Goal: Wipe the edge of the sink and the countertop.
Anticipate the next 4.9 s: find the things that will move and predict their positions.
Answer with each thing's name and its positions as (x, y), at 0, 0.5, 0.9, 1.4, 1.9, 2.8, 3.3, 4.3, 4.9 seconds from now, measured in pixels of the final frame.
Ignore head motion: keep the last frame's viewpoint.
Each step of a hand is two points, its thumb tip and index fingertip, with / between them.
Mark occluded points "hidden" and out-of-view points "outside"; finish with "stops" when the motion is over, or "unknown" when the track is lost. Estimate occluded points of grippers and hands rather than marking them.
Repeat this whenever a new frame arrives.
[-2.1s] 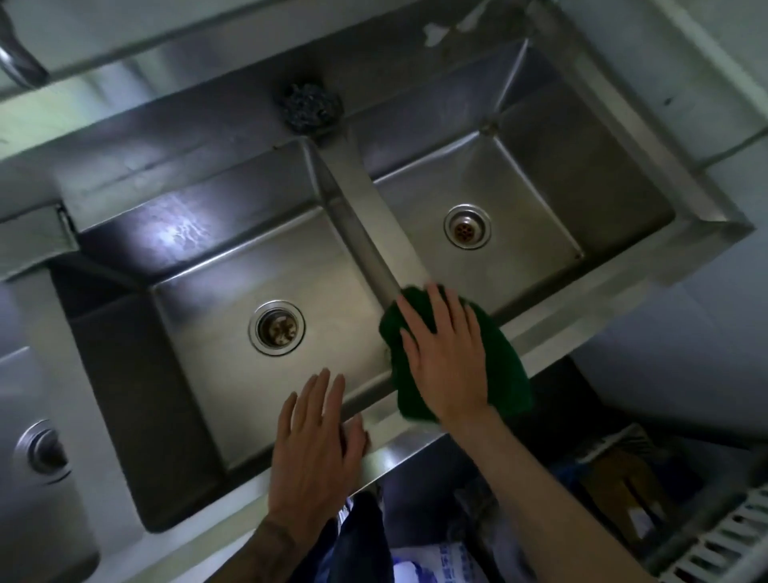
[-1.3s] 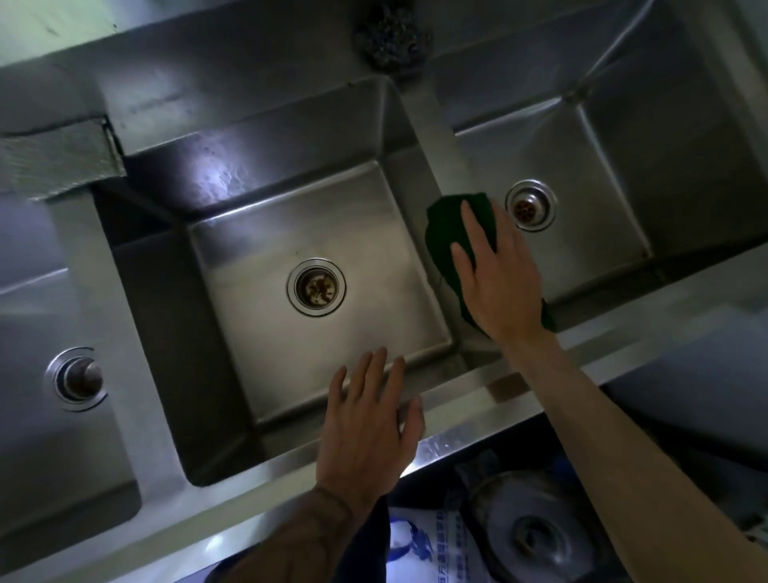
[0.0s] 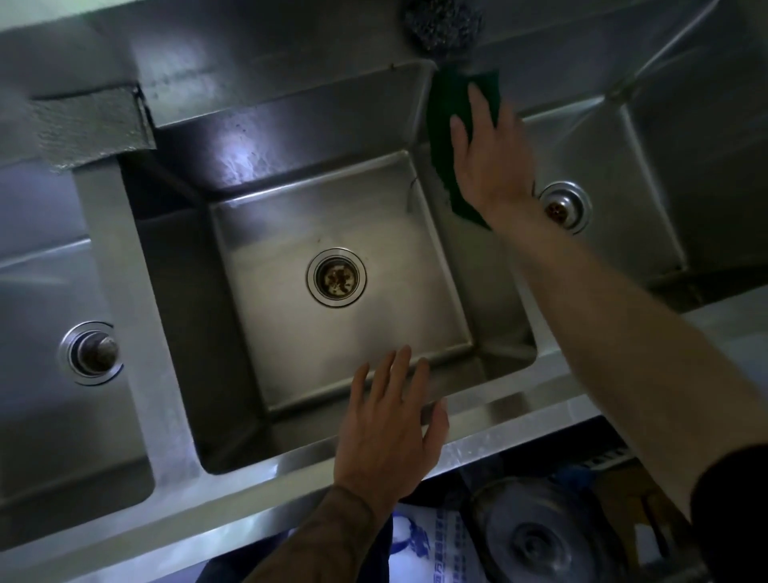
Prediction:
green rag: (472, 144) (536, 329) (559, 386) (515, 408) (398, 449) (244, 502) (145, 402) (113, 255) (114, 251)
left hand: (437, 404)/(419, 367) (440, 405)/(421, 363) (429, 400)/(413, 366) (304, 447)/(293, 401) (186, 478)/(173, 422) (59, 526)/(58, 471) (61, 527)/(70, 473) (76, 524)/(86, 473) (70, 523)/(84, 472)
right hand: (462, 117)/(481, 89) (532, 316)/(530, 280) (539, 379)/(536, 342) (491, 397)/(497, 359) (373, 438)/(394, 397) (213, 507)/(241, 457) (106, 387)/(131, 339) (77, 242)/(106, 202) (71, 235)/(94, 192)

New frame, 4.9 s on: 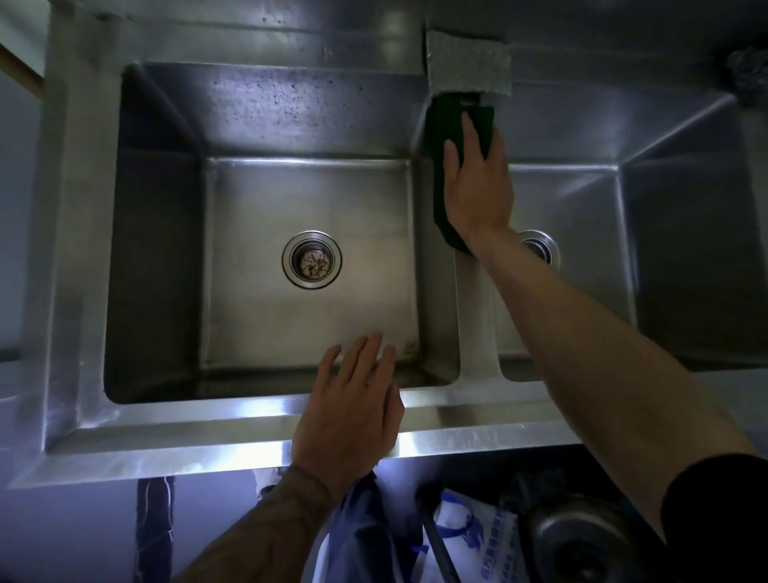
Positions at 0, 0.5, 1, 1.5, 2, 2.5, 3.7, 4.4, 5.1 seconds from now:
green rag: (462, 171) (481, 376) (490, 415) (357, 431) (223, 439) (80, 361) (77, 189) (69, 138) (83, 114)
left hand: (388, 385)/(381, 349) (386, 382)/(380, 349) (300, 409)/(290, 379) (103, 410)/(68, 372) (61, 409)/(35, 390) (5, 438)/(6, 428) (27, 412)/(32, 421) stops
right hand: (453, 146)/(469, 117) (470, 375)/(473, 341) (458, 432)/(454, 387) (309, 439)/(307, 389) (181, 467)/(170, 413) (25, 361)/(17, 315) (7, 190)/(6, 168) outside/(4, 118) (3, 92)/(25, 79)

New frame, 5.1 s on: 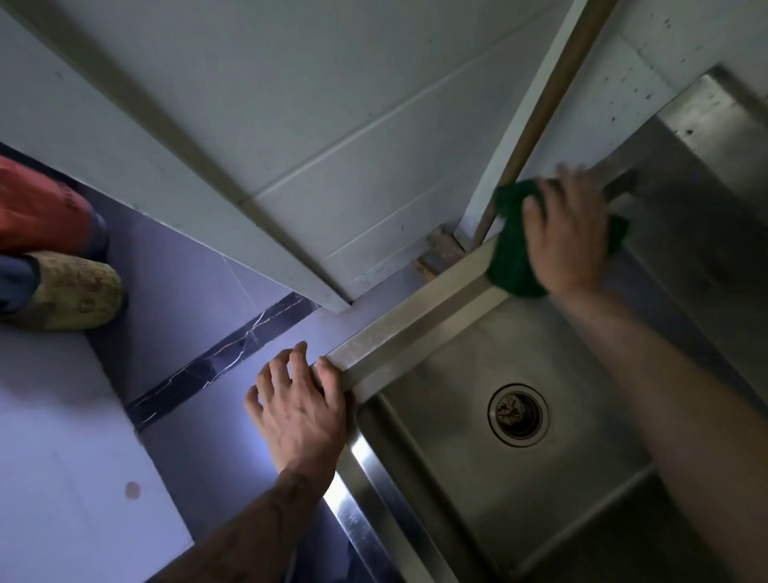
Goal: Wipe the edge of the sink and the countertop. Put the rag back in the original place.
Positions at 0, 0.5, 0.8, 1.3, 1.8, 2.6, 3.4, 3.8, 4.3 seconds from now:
green rag: (547, 238) (410, 332) (371, 358) (357, 431) outside hidden outside outside outside
left hand: (319, 366)/(303, 355) (316, 364)/(308, 353) (314, 372)/(317, 352) (312, 401)/(327, 388) outside unknown
right hand: (531, 196)/(539, 183) (390, 302)/(409, 271) (378, 352)/(392, 316) (376, 443)/(383, 415) outside unknown

